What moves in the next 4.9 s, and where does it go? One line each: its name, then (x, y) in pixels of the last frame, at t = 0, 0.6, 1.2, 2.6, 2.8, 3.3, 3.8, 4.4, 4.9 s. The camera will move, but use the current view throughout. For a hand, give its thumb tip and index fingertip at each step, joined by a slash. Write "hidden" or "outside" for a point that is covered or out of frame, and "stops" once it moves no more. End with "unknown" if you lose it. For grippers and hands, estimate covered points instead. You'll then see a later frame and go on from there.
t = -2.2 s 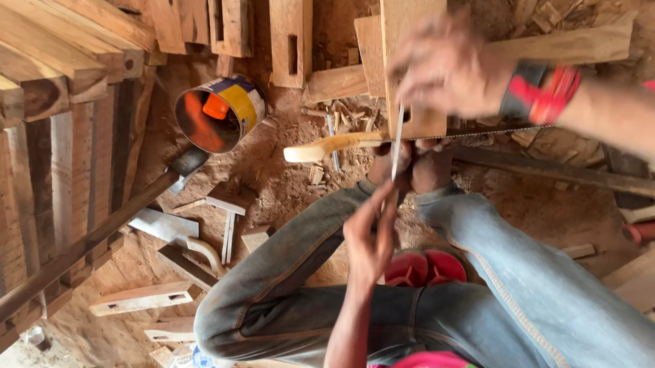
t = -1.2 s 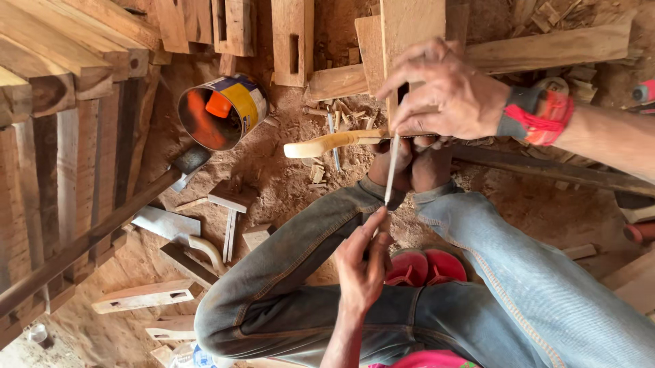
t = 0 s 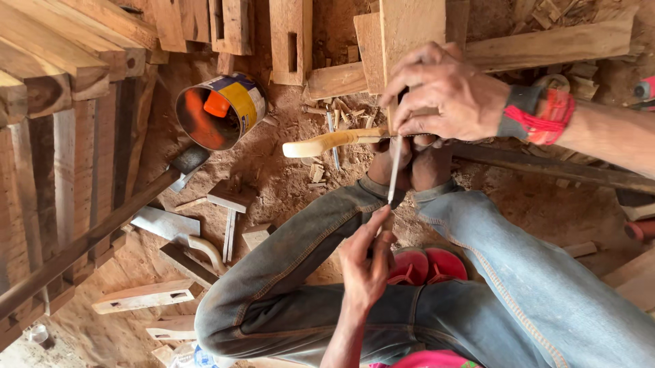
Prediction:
thin metal file with wooden handle: (391, 196) (387, 194) (386, 197) (392, 183) (398, 148) (391, 156) (387, 183) (383, 184) (380, 193)
left hand: (388, 231)/(386, 207) (383, 229)/(381, 204) (384, 230)/(382, 206) (387, 217)/(388, 193) (391, 190)/(389, 165) (386, 192)/(384, 168) (382, 217)/(382, 193) (378, 215)/(377, 193) (373, 228)/(372, 204)
right hand: (409, 137)/(408, 132) (406, 133)/(406, 126) (404, 136)/(407, 129) (405, 126)/(404, 121) (415, 78)/(415, 70) (402, 88)/(407, 85) (401, 127)/(402, 120) (396, 126)/(401, 121) (397, 133)/(397, 128)

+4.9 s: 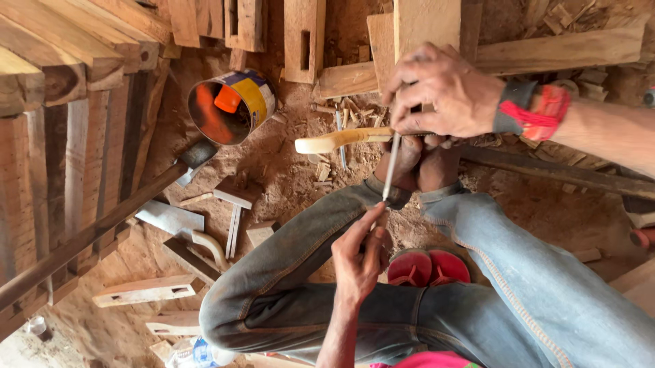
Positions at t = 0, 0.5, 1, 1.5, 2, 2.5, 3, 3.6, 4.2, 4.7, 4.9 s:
thin metal file with wooden handle: (387, 192) (388, 171) (394, 146) (405, 151) (404, 174) (401, 193) (401, 194) (400, 194) (404, 200) (411, 185) (414, 187)
left hand: (379, 228)/(378, 203) (384, 207)/(382, 184) (387, 186)/(386, 163) (400, 189)/(400, 164) (400, 207)/(399, 183) (396, 227)/(397, 203) (395, 228)/(395, 205) (397, 228)/(396, 205) (400, 230)/(401, 207) (406, 220)/(405, 195) (409, 217)/(410, 196)
right hand: (406, 133)/(406, 128) (408, 101)/(415, 93) (403, 124)/(405, 118) (421, 85)/(424, 79) (423, 111)/(424, 108) (422, 133)/(423, 130) (424, 124)/(423, 120) (420, 130)/(425, 126) (423, 140)/(427, 134) (430, 114)/(431, 110) (429, 130)/(431, 124)

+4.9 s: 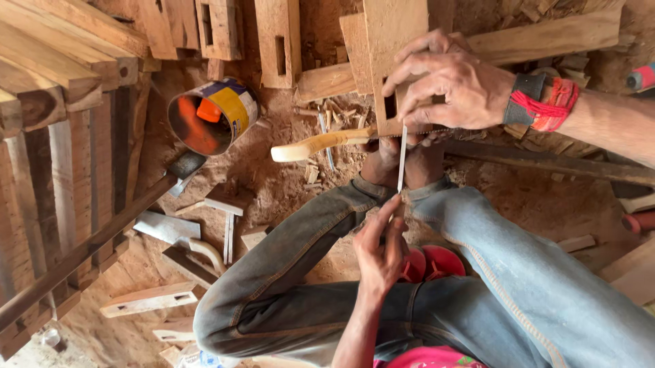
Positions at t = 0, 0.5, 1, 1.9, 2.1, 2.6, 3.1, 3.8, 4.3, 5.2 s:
thin metal file with wooden handle: (400, 185) (398, 194) (398, 185) (403, 176) (407, 143) (401, 174) (398, 190) (397, 182) (390, 194) (400, 139)
left hand: (397, 215)/(396, 194) (394, 224)/(393, 201) (396, 218)/(394, 195) (402, 206)/(400, 184) (405, 179)/(401, 156) (400, 207)/(397, 183) (394, 226)/(393, 202) (396, 213)/(395, 190) (388, 226)/(387, 203) (397, 177)/(394, 152)
right hand: (411, 126)/(413, 121) (411, 134)/(413, 129) (409, 115)/(414, 110) (416, 114)/(419, 108) (416, 74)/(418, 67) (412, 114)/(415, 110) (412, 134)/(415, 130) (408, 122)/(413, 114) (406, 131)/(409, 126) (415, 69)/(420, 63)

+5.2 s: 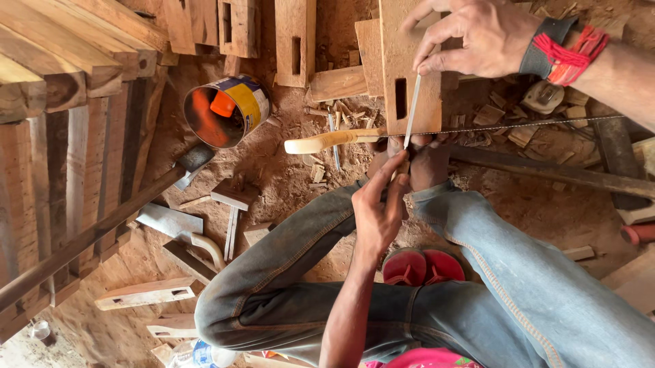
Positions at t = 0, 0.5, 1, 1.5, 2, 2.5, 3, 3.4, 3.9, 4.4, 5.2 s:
thin metal file with wooden handle: (406, 142) (401, 154) (395, 190) (392, 197) (394, 172) (405, 138) (402, 141) (394, 193) (388, 194) (391, 173) (394, 194)
left hand: (402, 179)/(400, 154) (398, 186)/(397, 165) (391, 221)/(391, 198) (388, 228)/(388, 204) (393, 208)/(391, 185) (403, 178)/(400, 154) (400, 177)/(397, 153) (391, 223)/(391, 201) (387, 227)/(384, 202) (390, 210)/(387, 185) (390, 225)/(390, 202)
right hand: (424, 75)/(429, 71) (417, 90)/(420, 88) (409, 134)/(412, 130) (412, 133)/(416, 130) (418, 91)/(421, 89) (417, 64)/(418, 63) (414, 68)/(414, 65) (410, 136)/(413, 131) (403, 125)/(409, 120) (409, 107)/(414, 103) (413, 134)/(414, 127)

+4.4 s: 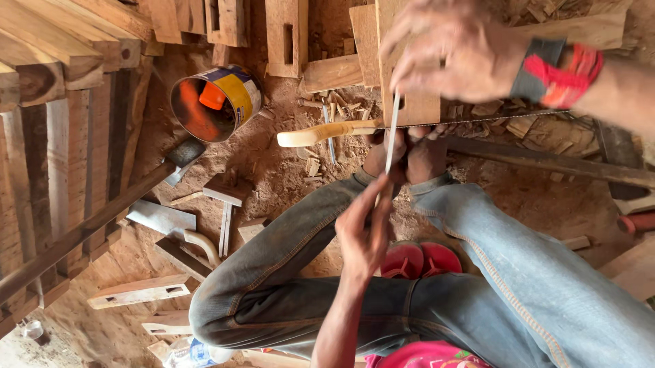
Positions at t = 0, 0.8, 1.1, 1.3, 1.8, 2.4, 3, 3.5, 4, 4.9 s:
thin metal file with wooden handle: (388, 166) (390, 188) (398, 129) (383, 181) (386, 159) (388, 167) (384, 164) (392, 131) (392, 144) (376, 181)
left hand: (386, 204)/(383, 178) (387, 219)/(386, 196) (395, 171)/(392, 147) (382, 212)/(380, 188) (384, 194)/(383, 169) (386, 203)/(383, 178) (385, 200)/(382, 176) (388, 168)/(386, 146) (389, 181)/(387, 158) (373, 215)/(372, 193)
right hand: (406, 98)/(411, 93) (410, 125)/(411, 119) (420, 76)/(420, 73) (409, 118)/(409, 111) (399, 89)/(402, 85) (405, 95)/(407, 91) (390, 98)/(389, 93) (394, 131)/(393, 128) (409, 82)/(409, 82) (401, 103)/(403, 98)

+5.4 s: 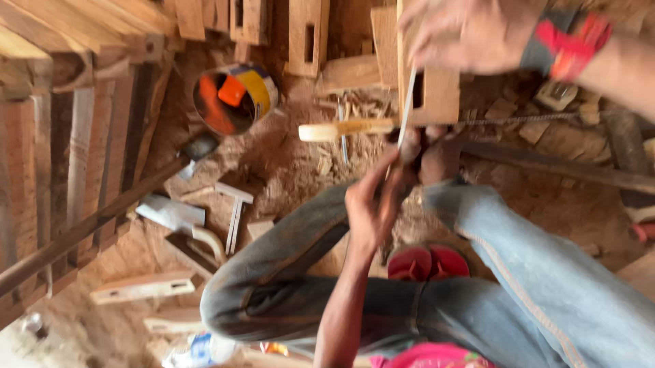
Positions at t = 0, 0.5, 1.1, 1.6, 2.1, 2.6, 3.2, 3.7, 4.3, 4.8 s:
thin metal file with wooden handle: (401, 138) (405, 136) (402, 132) (398, 141) (342, 157) (376, 174) (377, 171) (401, 182) (395, 187) (405, 137)
hand saw with pale wooden handle: (463, 123) (463, 123) (463, 123) (463, 123) (469, 120) (455, 121) (441, 122) (433, 124) stops
left hand: (396, 173)/(393, 150) (399, 173)/(397, 151) (395, 170)/(394, 148) (391, 176)/(391, 156) (349, 201)/(343, 178) (375, 213)/(371, 191) (380, 218)/(374, 185) (392, 224)/(393, 192) (387, 226)/(389, 200) (396, 181)/(396, 152)
right hand: (405, 119)/(407, 115) (423, 82)/(424, 80) (417, 78)/(418, 78) (418, 77)/(419, 74) (466, 133)/(468, 109) (452, 128)/(449, 120) (432, 132)/(431, 122) (442, 108)/(431, 102) (413, 125)/(412, 119) (420, 63)/(427, 61)

